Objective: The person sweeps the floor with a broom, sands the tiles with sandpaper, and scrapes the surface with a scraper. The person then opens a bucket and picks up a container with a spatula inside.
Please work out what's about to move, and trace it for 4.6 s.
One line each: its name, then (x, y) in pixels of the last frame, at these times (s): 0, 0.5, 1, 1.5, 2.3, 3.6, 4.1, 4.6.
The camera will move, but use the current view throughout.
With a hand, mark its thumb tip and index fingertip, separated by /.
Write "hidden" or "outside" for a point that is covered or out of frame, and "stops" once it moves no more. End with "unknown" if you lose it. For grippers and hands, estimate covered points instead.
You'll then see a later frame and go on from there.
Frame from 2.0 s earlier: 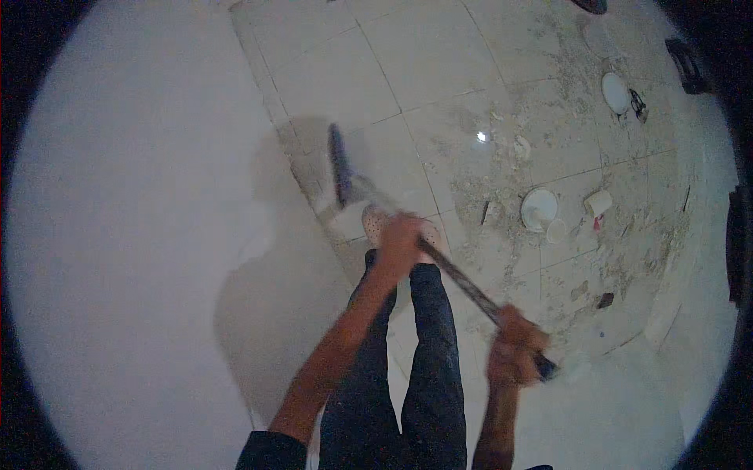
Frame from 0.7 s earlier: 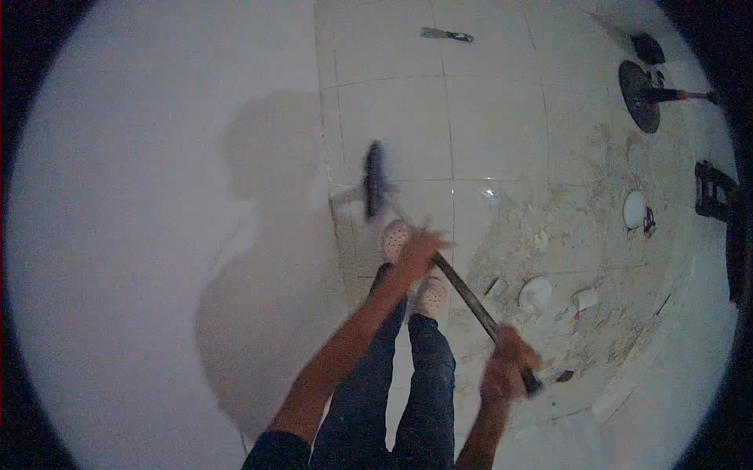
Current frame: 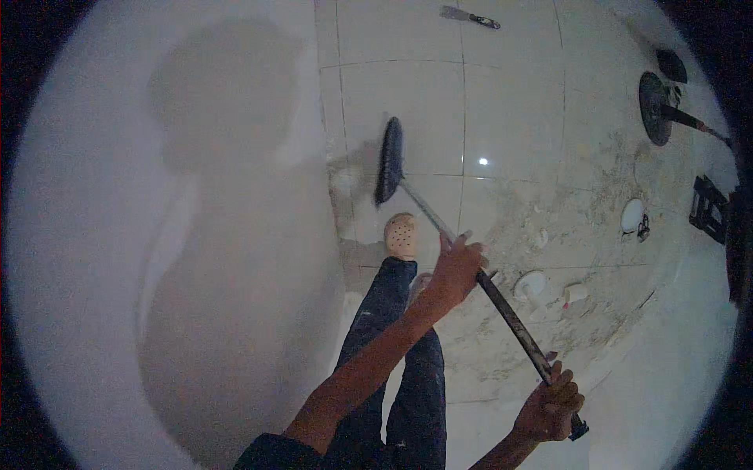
blue broom: (453, 240) (476, 253) (464, 261) (478, 264) (545, 259) (460, 132) (535, 197) (540, 262)
left hand: (466, 272)/(478, 263) (493, 286)/(498, 279) (463, 278)/(467, 271) (470, 277)/(483, 267) (554, 295)/(576, 276) (471, 161)/(487, 143) (523, 225)/(536, 213) (516, 278)/(533, 265)
right hand: (561, 398)/(559, 403) (562, 398)/(562, 398) (527, 370)/(522, 373) (540, 380)/(538, 382) (615, 437)/(606, 438) (573, 305)/(564, 322) (593, 335)/(596, 331) (585, 380)/(578, 379)

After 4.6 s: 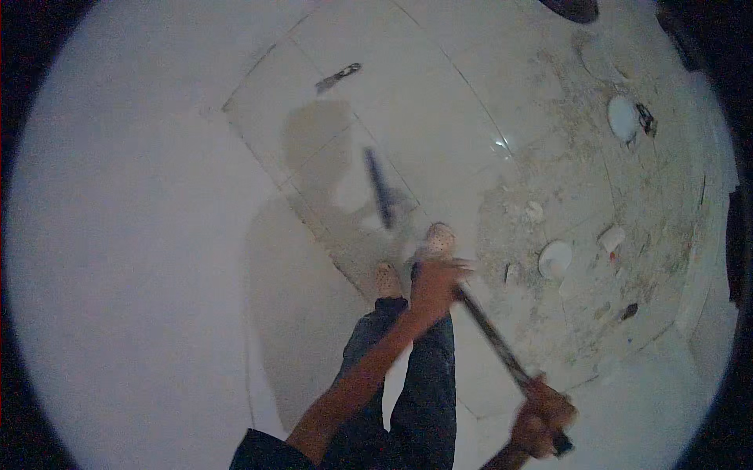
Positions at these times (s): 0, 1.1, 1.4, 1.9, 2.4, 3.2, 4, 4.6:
blue broom: (447, 276) (599, 280) (546, 139) (613, 164) (614, 145) (666, 207) (658, 145) (692, 247)
left hand: (459, 291)/(472, 271) (544, 286)/(569, 271) (461, 164)/(471, 139) (557, 221)/(566, 209) (527, 164)/(543, 149) (625, 243)/(641, 232) (584, 134)/(587, 128) (618, 197)/(620, 186)
right hand: (531, 399)/(533, 394) (625, 434)/(591, 437) (584, 258)/(555, 277) (645, 305)/(635, 329) (618, 276)/(601, 276) (655, 353)/(651, 356) (670, 229)/(662, 227) (681, 322)/(672, 334)

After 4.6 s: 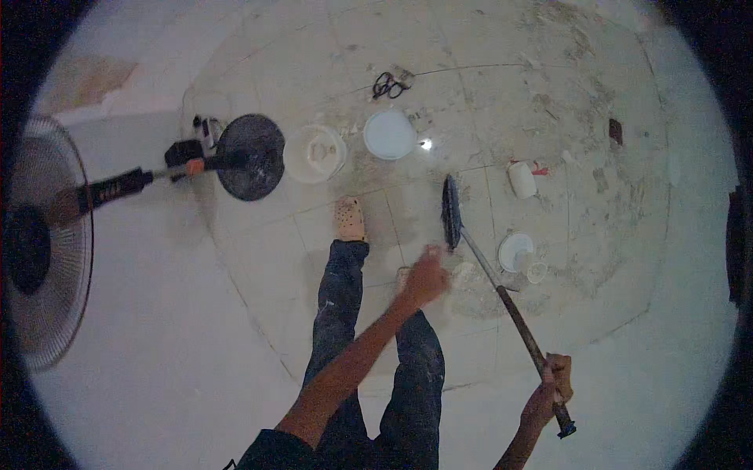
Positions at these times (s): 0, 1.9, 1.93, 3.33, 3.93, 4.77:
blue broom: (497, 284) (431, 266) (429, 266) (324, 276) stops
white bucket: (315, 154) (315, 154) (315, 154) (315, 154) (310, 158) (295, 235)
large white lid: (389, 134) (388, 148) (385, 149) (302, 152) (310, 157) (272, 260)
left hand: (444, 273)/(439, 250) (376, 168)/(370, 163) (371, 168)/(365, 164) (286, 158)/(283, 162) (292, 165)/(290, 171) (273, 277)/(283, 271)
right hand: (542, 369)/(542, 381) (421, 203)/(422, 200) (414, 199)/(416, 194) (319, 171)/(328, 147) (354, 177)/(362, 150) (330, 202)/(324, 205)

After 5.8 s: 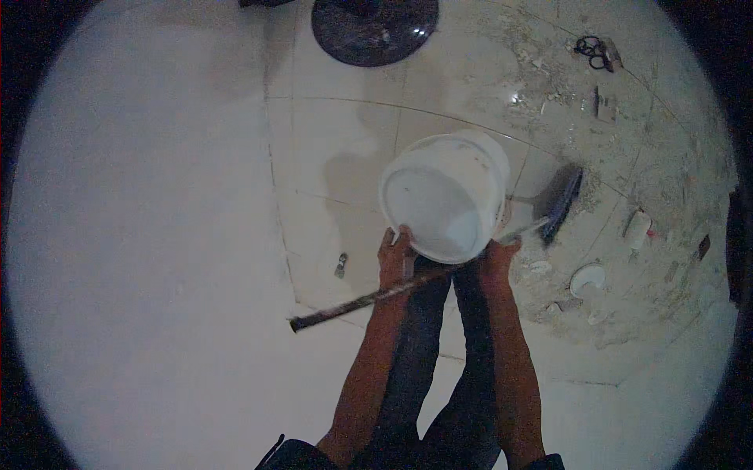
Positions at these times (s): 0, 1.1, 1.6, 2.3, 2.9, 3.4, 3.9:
blue broom: (471, 256) (542, 315) (495, 332) (516, 313) stops
white bucket: (449, 192) (309, 170) (333, 105) stops
large white lid: (433, 211) (294, 171) (283, 168) stops
white round lid: (587, 280) (587, 280) (587, 280) (583, 282) (589, 283) (610, 233) (562, 215)
clear plastic container: (589, 308) (589, 308) (589, 308) (591, 314) (595, 325) (615, 307) (601, 285)
left hand: (396, 227)/(399, 221) (308, 202)/(314, 201) (470, 274)/(465, 251) (568, 260)/(566, 248) (565, 268)/(568, 254) (564, 245)/(576, 239) (513, 246)/(531, 238)
right hand: (482, 238)/(506, 233) (543, 322)/(557, 305) (461, 341)/(481, 317) (580, 312)/(596, 320) (588, 327)/(591, 333) (606, 317)/(613, 321) (592, 301)/(608, 304)

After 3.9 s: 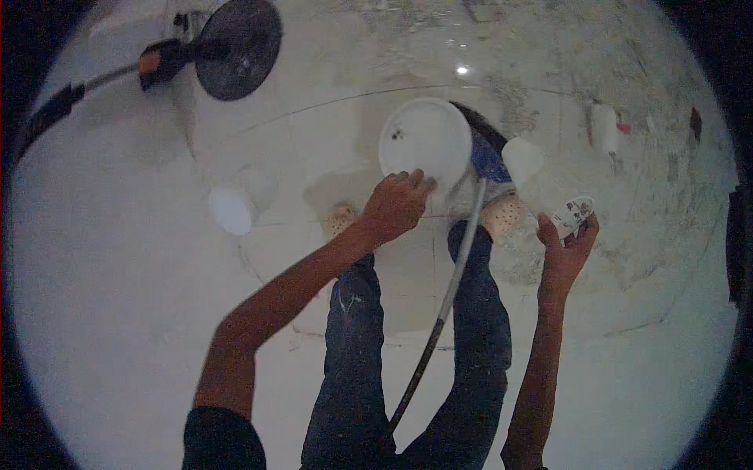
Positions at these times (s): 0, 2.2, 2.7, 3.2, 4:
white round lid: (425, 146) (212, 191) stops
clear plastic container: (547, 188) (202, 211) stops
small white tub: (605, 127) (605, 127) (605, 127) (451, 147) (278, 142)
left hand: (416, 207)/(430, 188) (367, 268)/(368, 268) (458, 350)/(455, 352) (464, 156)/(444, 99) (297, 137)/(297, 151)
right hand: (542, 217)/(582, 205) (577, 184)/(584, 182) (624, 159)/(621, 161) (468, 175)/(473, 163) (445, 123)/(445, 113)

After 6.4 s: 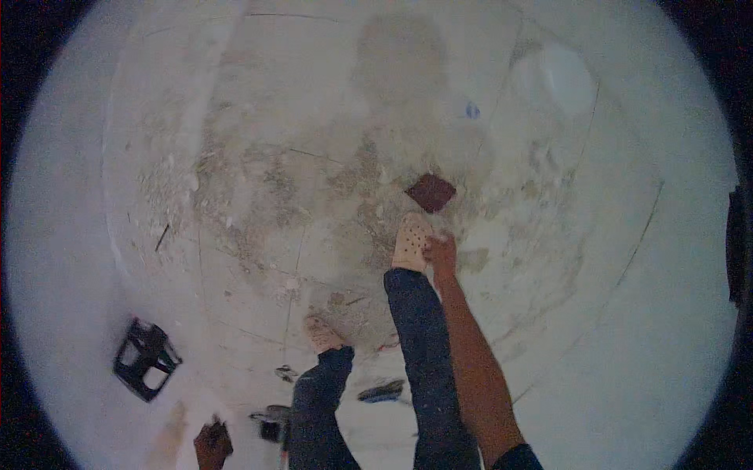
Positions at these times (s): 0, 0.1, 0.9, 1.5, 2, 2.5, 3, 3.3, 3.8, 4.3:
dark red sandpaper sheet: (431, 193) (431, 193) (334, 265) (406, 369) (437, 364) (498, 336) (501, 397) (486, 402) (380, 429) (339, 430)
small sandpaper piece: (490, 369) (490, 369) (490, 369) (490, 369) (490, 369) (498, 388) (497, 456) (474, 463) outside (346, 452)
small sandpaper piece: (219, 437) (209, 454) (350, 298) (454, 432) (466, 395) (513, 400) (515, 454) outside outside (347, 455)
small sandpaper piece: (216, 435) (207, 451) (317, 312) (452, 430) (465, 394) (513, 398) (514, 453) outside outside (347, 454)
left hand: (236, 436)/(234, 428) (226, 452)/(229, 448) (293, 256)/(318, 235) (456, 433)/(456, 405) (464, 395)/(468, 382) (512, 392)/(516, 382) (521, 447)/(518, 436) (483, 465)/(487, 451) outside outside
right hand: (429, 238)/(435, 227) (440, 216)/(448, 207) (401, 350)/(400, 291) (452, 437)/(446, 420) (474, 365)/(474, 363) (492, 393)/(491, 387) (498, 457)/(497, 448) (471, 468)/(468, 457) outside (341, 450)/(343, 452)

